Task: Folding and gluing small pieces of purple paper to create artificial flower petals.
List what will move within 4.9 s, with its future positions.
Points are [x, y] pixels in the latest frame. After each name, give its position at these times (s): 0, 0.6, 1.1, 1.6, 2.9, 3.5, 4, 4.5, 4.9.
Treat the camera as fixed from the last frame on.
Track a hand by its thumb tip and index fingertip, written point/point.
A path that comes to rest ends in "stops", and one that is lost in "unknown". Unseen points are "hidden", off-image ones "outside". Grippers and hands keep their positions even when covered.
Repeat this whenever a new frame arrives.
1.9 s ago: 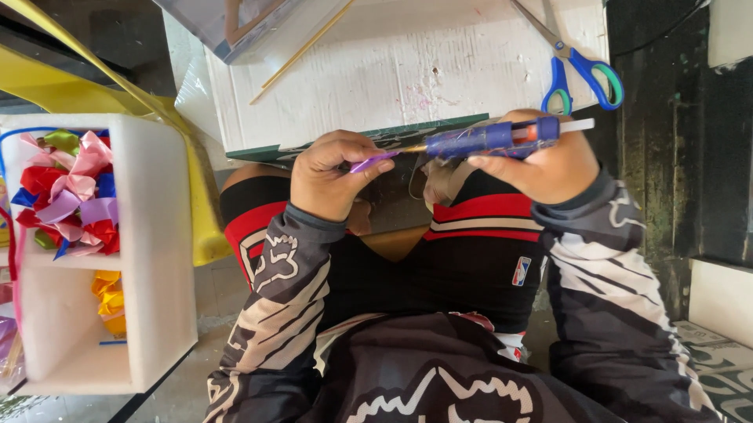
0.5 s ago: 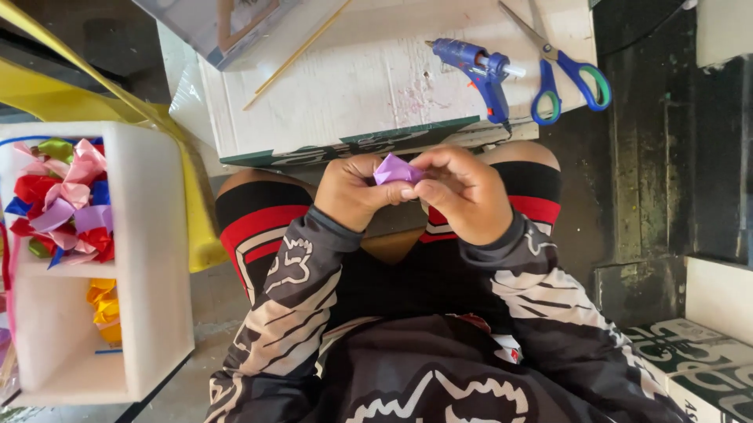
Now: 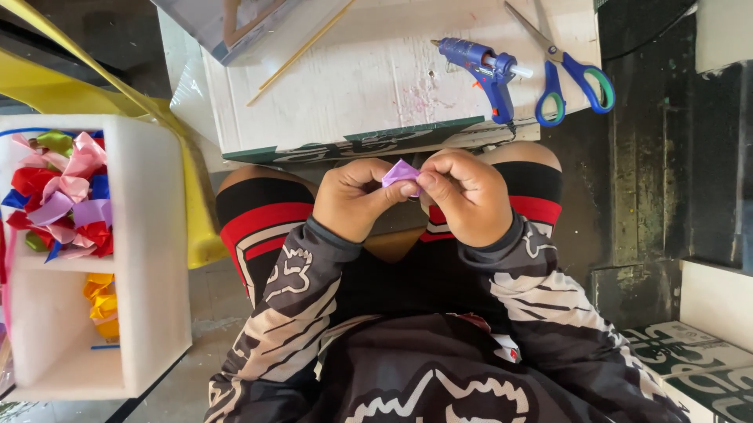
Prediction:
blue hot glue gun: [486, 69] [486, 69] [486, 69] [486, 69] [489, 67] [497, 149] [495, 153] [492, 153] [490, 156]
folded purple petal: [401, 174] [400, 172] [402, 171] [402, 176] [405, 188] [401, 176] stops
left hand: [424, 187]/[409, 190] [418, 182]/[404, 185] [421, 180]/[407, 185] [406, 167]/[401, 168] [408, 185]/[399, 175] [401, 169]/[394, 162] stops
right hand: [422, 173]/[421, 183] [483, 138]/[465, 172] [420, 179]/[419, 172] [466, 154]/[459, 161] [466, 87]/[490, 78] [470, 167]/[475, 166] [473, 170]/[482, 166] [475, 168]/[487, 164] [471, 176]/[486, 169]

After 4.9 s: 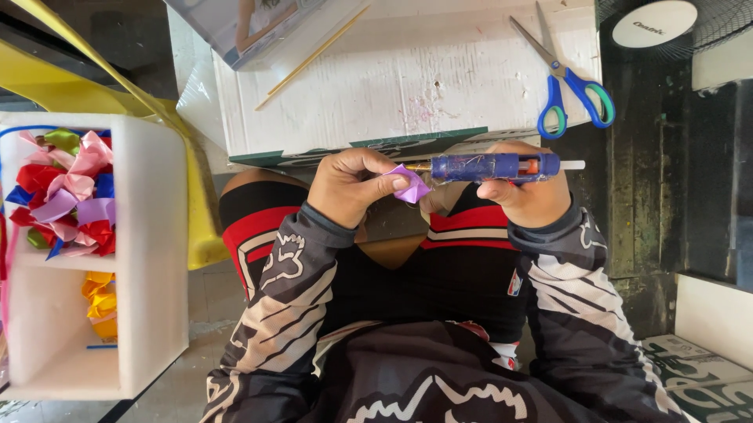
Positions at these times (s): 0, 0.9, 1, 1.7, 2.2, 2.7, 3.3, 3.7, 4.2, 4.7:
blue hot glue gun: [494, 167] [513, 98] [498, 86] [487, 78] stops
blue and green scissors: [559, 72] [559, 72] [559, 72] [559, 72] [559, 72] [559, 72] [559, 72] [560, 75] [616, 73] [451, 197]
folded purple petal: [408, 184] [400, 206] [404, 208] [418, 191] [436, 201] [436, 198] [414, 180] [397, 164] [400, 164] [408, 168]
left hand: [411, 181]/[400, 171] [396, 212]/[384, 203] [396, 207]/[388, 195] [415, 191]/[408, 185] [436, 202]/[425, 193] [439, 199]/[427, 190] [421, 174]/[420, 177] [397, 160]/[400, 170] [404, 160]/[406, 171] [416, 162]/[415, 170]
right hand: [475, 185]/[489, 179] [502, 112]/[498, 115] [484, 103]/[489, 105] [554, 174]/[545, 177] [506, 194]/[477, 106] [481, 163]/[464, 136] [572, 140]/[542, 157] [558, 124]/[585, 92] [602, 114]/[620, 91] [439, 274]/[426, 194]

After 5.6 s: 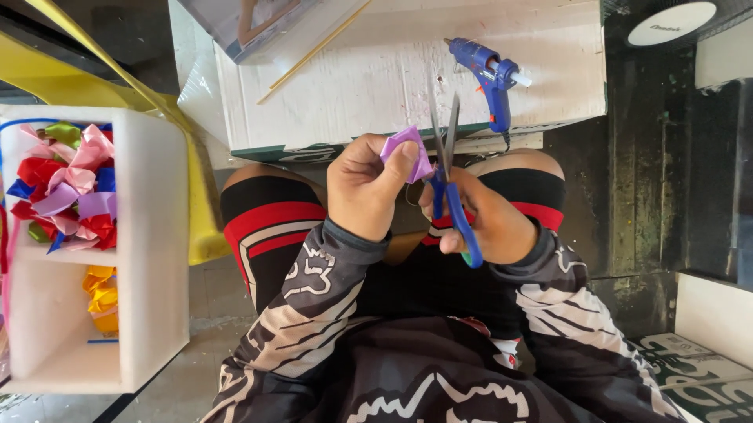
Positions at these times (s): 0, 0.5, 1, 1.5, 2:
blue and green scissors: [446, 179] [461, 185] [465, 205] [466, 206] [479, 193]
left hand: [417, 141]/[415, 158] [411, 152]/[401, 144] [407, 152]/[389, 141] stops
right hand: [430, 247]/[423, 182] [438, 251]/[456, 172] [457, 261]/[467, 203] [458, 260]/[467, 207] [462, 250]/[477, 200]

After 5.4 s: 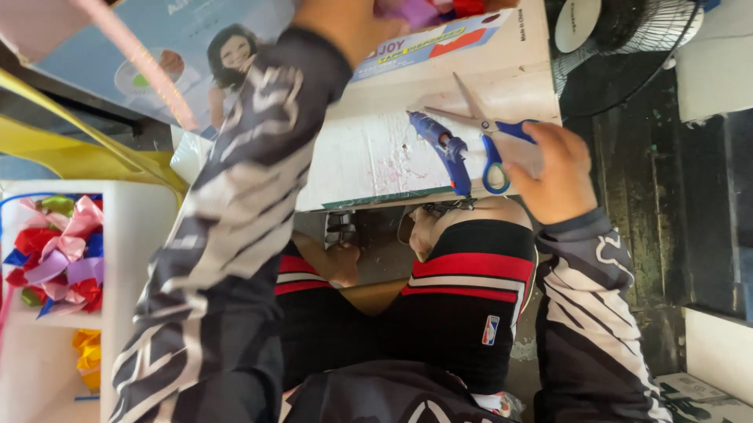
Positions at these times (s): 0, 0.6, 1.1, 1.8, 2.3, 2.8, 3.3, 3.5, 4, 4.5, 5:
blue hot glue gun: [445, 145] [445, 145] [426, 144] [397, 144] [398, 141] [399, 141] [400, 145] [404, 147] [409, 156] [415, 164] [423, 175]
left hand: [397, 41]/[385, 38] [383, 197]/[357, 174] [363, 185]/[353, 172] [365, 182]/[353, 167] stops
right hand: [510, 162]/[524, 132] [507, 155]/[506, 114] [411, 156]/[433, 160] [380, 155]/[409, 160] [383, 152]/[411, 158] [382, 154]/[410, 157] [383, 157]/[413, 162] [387, 161]/[416, 166] [393, 167]/[422, 174] [395, 173]/[426, 182] [407, 186]/[437, 197]

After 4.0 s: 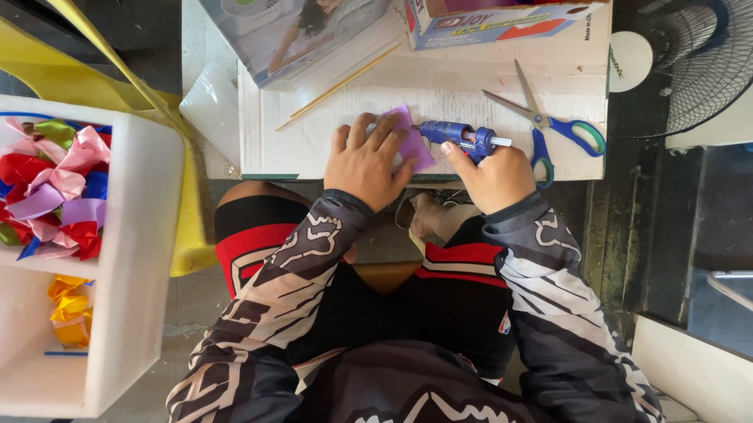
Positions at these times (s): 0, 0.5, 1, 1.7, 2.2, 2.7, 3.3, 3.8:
blue hot glue gun: [462, 137] [468, 147] [474, 159] [481, 173] [523, 134] [494, 117] stops
purple paper strip: [409, 137] [410, 138] [409, 138] [408, 139] [409, 136] [407, 136] [399, 162] [393, 153]
left hand: [413, 157]/[403, 135] [413, 158]/[402, 135] [412, 157]/[402, 135] [411, 158]/[402, 135] [394, 134]/[378, 113] [402, 121]/[405, 112] [408, 151]/[430, 114] [403, 138]/[420, 117]
right hand: [447, 146]/[471, 158] [451, 153]/[476, 167] [459, 168]/[484, 183] [465, 182]/[492, 194] [503, 147]/[512, 158] [487, 141]/[533, 99] [438, 151]/[437, 142] [425, 138]/[424, 139]

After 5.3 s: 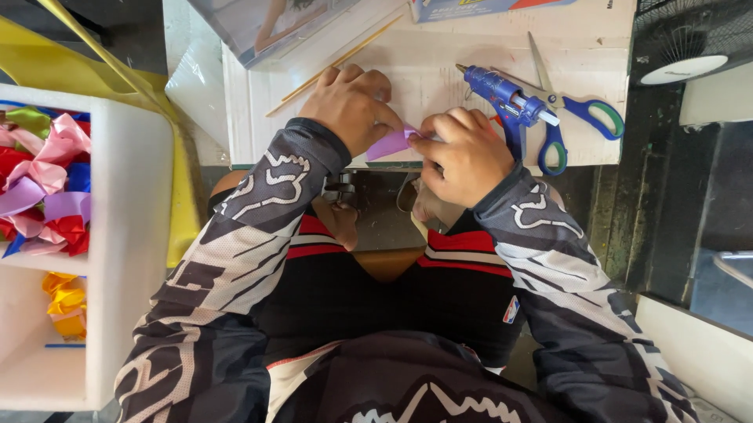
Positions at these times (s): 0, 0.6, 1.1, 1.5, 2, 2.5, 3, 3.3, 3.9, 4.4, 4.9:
purple paper strip: [393, 143] [397, 144] [398, 145] [404, 143] [408, 150] [419, 147] [434, 159] stops
left hand: [392, 127]/[403, 132] [399, 126]/[414, 135] [400, 124]/[415, 135] [412, 127]/[412, 119] [409, 134]/[412, 123] [407, 128]/[401, 116] [427, 168]/[413, 134] [427, 166]/[413, 133] [427, 166]/[408, 136] [431, 169]/[409, 139] [434, 170]/[411, 140]
right hand: [430, 157]/[412, 145] [452, 145]/[420, 134] [457, 152]/[434, 122] [462, 154]/[458, 132] [480, 154]/[477, 172] [428, 194]/[441, 175] [441, 183]/[461, 171] [442, 182]/[459, 166] [444, 181]/[455, 176] [448, 181]/[458, 180] [455, 176]/[462, 184]

